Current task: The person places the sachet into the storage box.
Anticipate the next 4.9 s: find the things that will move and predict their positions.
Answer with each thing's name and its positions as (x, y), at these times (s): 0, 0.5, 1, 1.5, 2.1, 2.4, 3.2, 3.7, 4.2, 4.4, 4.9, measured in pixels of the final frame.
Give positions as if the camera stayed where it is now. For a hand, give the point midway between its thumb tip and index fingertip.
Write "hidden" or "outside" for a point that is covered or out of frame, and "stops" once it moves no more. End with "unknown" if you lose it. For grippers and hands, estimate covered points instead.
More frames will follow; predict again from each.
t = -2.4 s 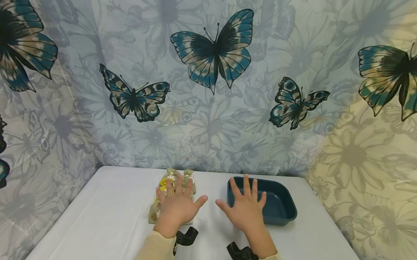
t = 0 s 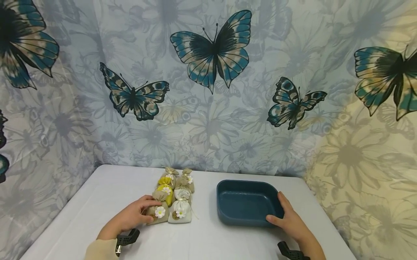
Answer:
beige sachet with white flower: (158, 212) (157, 211) (155, 210) (155, 208) (156, 206) (157, 206) (156, 202) (168, 194) (190, 183) (199, 180) (217, 181)
left hand: (165, 212) (164, 212) (161, 211) (160, 209) (161, 206) (161, 206) (160, 202) (173, 195) (196, 184) (203, 182) (221, 181)

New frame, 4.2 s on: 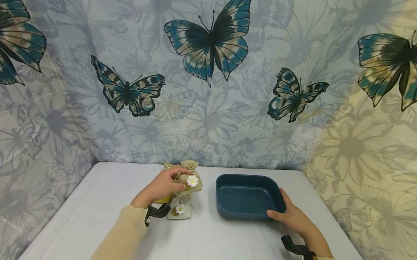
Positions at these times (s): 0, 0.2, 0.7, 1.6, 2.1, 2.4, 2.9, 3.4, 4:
beige sachet with white flower: (189, 181) (198, 178) (215, 178) (231, 181) (232, 186) (229, 188) stops
left hand: (195, 181) (203, 179) (220, 178) (237, 181) (239, 185) (236, 187) (234, 182) (227, 172) (192, 181)

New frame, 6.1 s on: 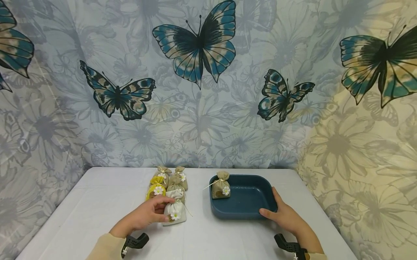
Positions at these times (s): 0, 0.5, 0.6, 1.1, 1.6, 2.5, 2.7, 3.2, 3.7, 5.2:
white sachet with flower: (175, 211) (175, 212) (176, 212) (177, 214) (177, 214) (177, 217) (177, 216) (178, 216) (183, 215) (223, 193)
left hand: (178, 211) (179, 212) (179, 212) (180, 219) (181, 219) (182, 219) (182, 218) (183, 217) (188, 217) (229, 195)

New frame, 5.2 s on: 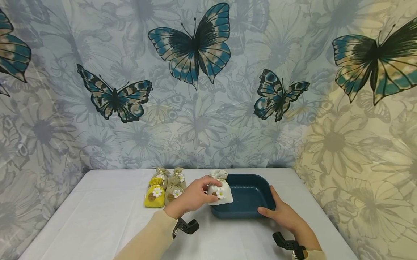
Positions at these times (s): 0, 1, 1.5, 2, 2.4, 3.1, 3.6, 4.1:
white sachet with flower: (220, 192) (225, 194) (226, 197) (225, 199) stops
left hand: (226, 194) (232, 197) (231, 200) (229, 198) (224, 192) (198, 179) (173, 176) (161, 182)

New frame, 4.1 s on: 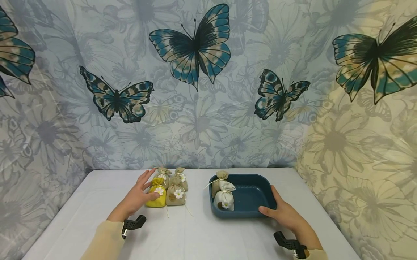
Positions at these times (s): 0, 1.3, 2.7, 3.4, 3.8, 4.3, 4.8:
yellow sachet with white flower: (157, 195) (157, 198) (157, 203) (158, 204) (158, 205) (156, 202) (163, 193)
left hand: (162, 181) (161, 196) (165, 204) (164, 207) (163, 204) (161, 201) (168, 191)

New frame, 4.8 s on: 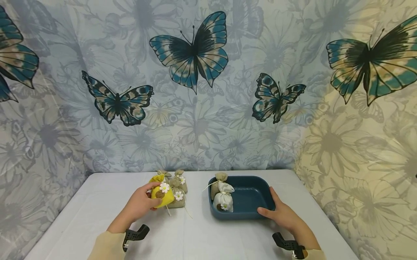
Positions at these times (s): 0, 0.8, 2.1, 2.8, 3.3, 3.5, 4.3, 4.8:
yellow sachet with white flower: (162, 194) (190, 177) (237, 171) (247, 183) (240, 186) (239, 186) (240, 190) (239, 190)
left hand: (167, 193) (196, 176) (242, 170) (254, 183) (247, 186) (246, 187) (247, 190) (243, 187)

